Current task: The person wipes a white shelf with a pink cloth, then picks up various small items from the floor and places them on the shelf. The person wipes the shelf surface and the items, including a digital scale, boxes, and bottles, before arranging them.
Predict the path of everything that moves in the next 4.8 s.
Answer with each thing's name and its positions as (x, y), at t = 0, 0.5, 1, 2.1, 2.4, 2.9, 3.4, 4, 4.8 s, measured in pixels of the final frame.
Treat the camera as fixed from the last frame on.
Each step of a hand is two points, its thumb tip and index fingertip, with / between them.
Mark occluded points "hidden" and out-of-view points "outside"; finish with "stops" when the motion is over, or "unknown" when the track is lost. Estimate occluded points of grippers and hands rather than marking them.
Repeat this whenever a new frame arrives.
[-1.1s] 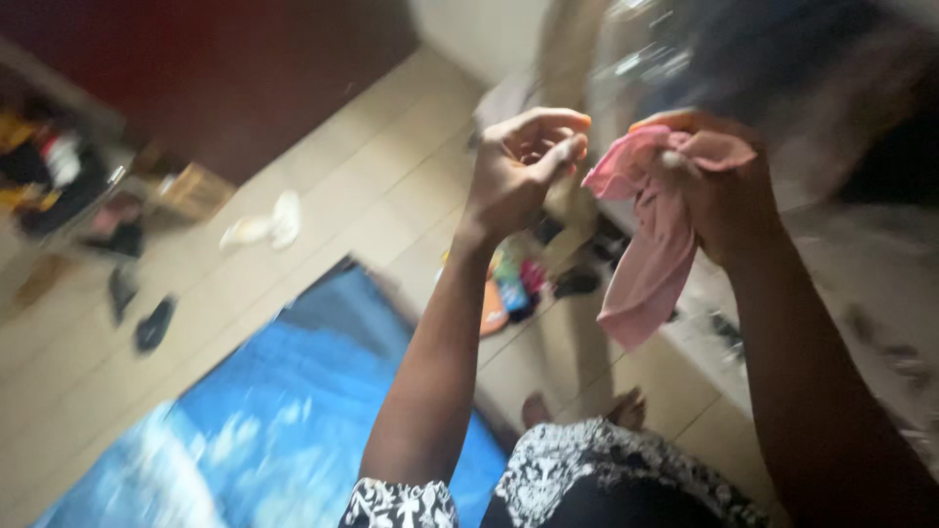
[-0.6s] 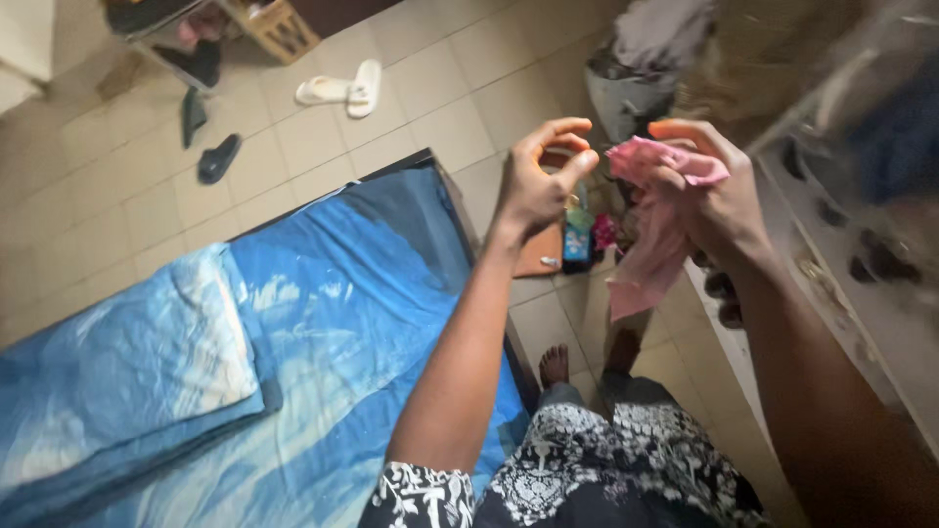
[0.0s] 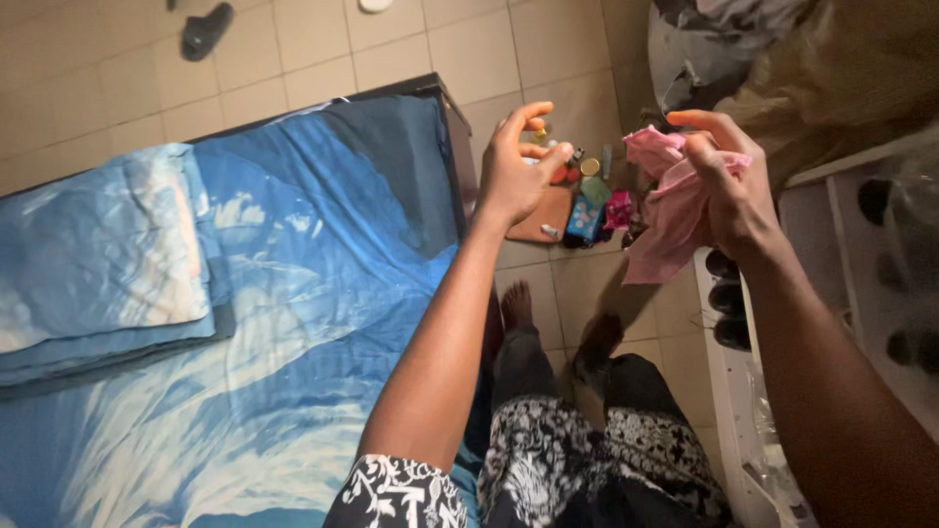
pink cloth: (672, 202) (602, 167) (571, 180) (585, 165) (587, 167) (587, 167) (584, 166) hidden hidden
small perfume bottle with gold cap: (541, 133) (541, 133) (541, 133) (541, 133) (523, 129) (521, 127) (522, 125) (524, 91) (603, 52)
clear spray bottle with white cap: hidden (537, 148) (537, 148) hidden hidden (536, 155) (529, 152) (539, 122) (620, 117)
pair of small white and yellow boxes: hidden (558, 168) (558, 168) (558, 168) (548, 170) (548, 170) (547, 164) (561, 143) hidden
left hand: (565, 150)/(547, 110) (531, 144)/(518, 112) (540, 155)/(530, 127) (529, 162)/(539, 154) (531, 160)/(539, 150) (540, 156)/(536, 148) (534, 152)/(527, 148) (541, 115)/(534, 112) (621, 103)/(619, 91)
right hand: (689, 141)/(670, 121) (607, 127)/(606, 132) (567, 160)/(578, 139) (543, 167)/(550, 151) (544, 171)/(551, 157) (542, 168)/(547, 155) (540, 159)/(547, 150) (556, 147)/(565, 138) (609, 147)/(626, 108)

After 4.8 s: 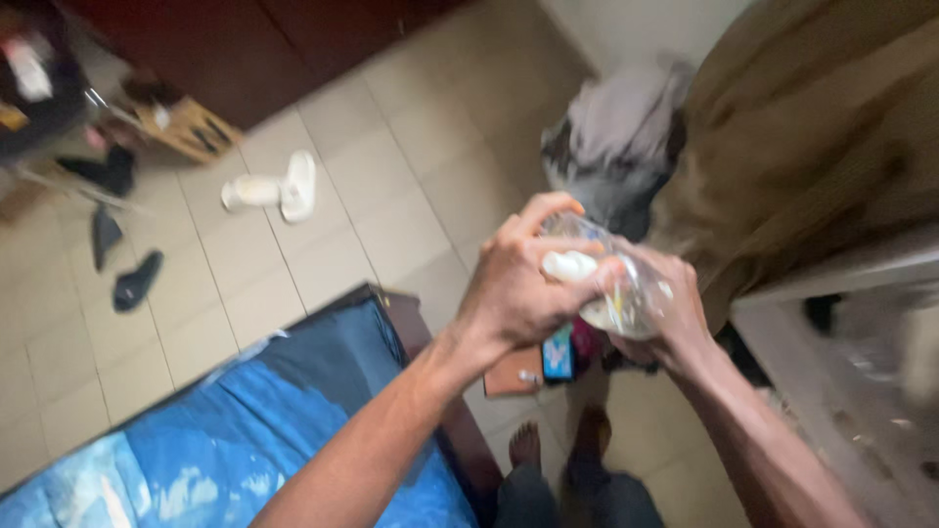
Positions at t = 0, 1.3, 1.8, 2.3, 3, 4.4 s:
small perfume bottle with gold cap: (565, 229) hidden hidden outside outside outside
clear spray bottle with white cap: (613, 290) hidden hidden outside outside outside
right hand: (598, 310)/(604, 247) outside outside outside outside unknown

